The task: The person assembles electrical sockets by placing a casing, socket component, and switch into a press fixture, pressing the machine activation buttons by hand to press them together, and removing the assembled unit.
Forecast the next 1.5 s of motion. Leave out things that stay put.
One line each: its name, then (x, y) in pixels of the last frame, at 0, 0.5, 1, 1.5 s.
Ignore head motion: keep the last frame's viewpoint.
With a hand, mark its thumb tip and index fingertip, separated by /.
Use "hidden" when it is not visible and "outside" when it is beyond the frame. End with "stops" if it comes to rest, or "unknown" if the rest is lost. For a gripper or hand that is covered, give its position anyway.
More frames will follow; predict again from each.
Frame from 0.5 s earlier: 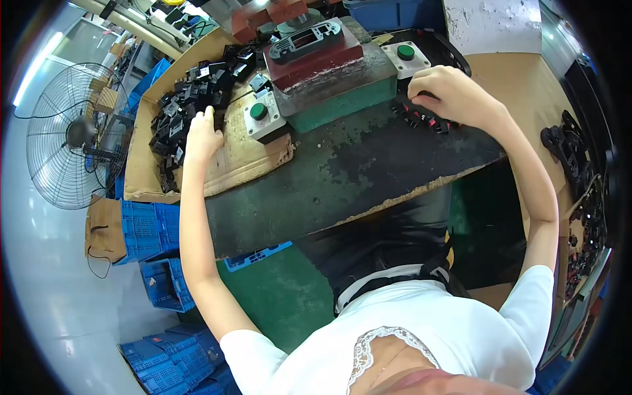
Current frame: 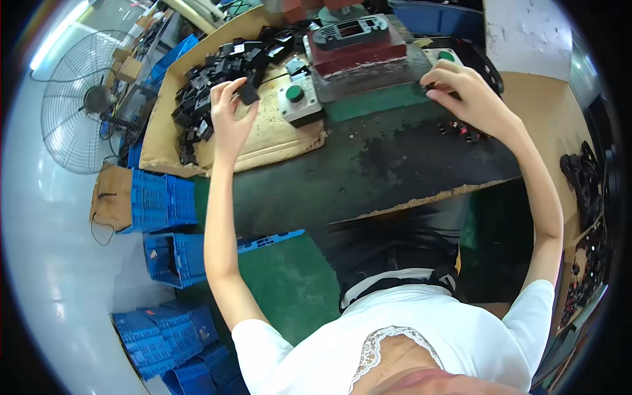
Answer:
black square socket component: (247, 93) (254, 81) (298, 40) (353, 18)
small black switch: (430, 87) (404, 20) (371, 22) hidden
left hand: (254, 102)/(245, 79) (261, 95)/(232, 68) (289, 49)/(287, 32) (351, 29)/(335, 7)
right hand: (434, 93)/(428, 82) (412, 28)/(396, 10) (373, 21)/(373, 16) (377, 23)/(373, 17)

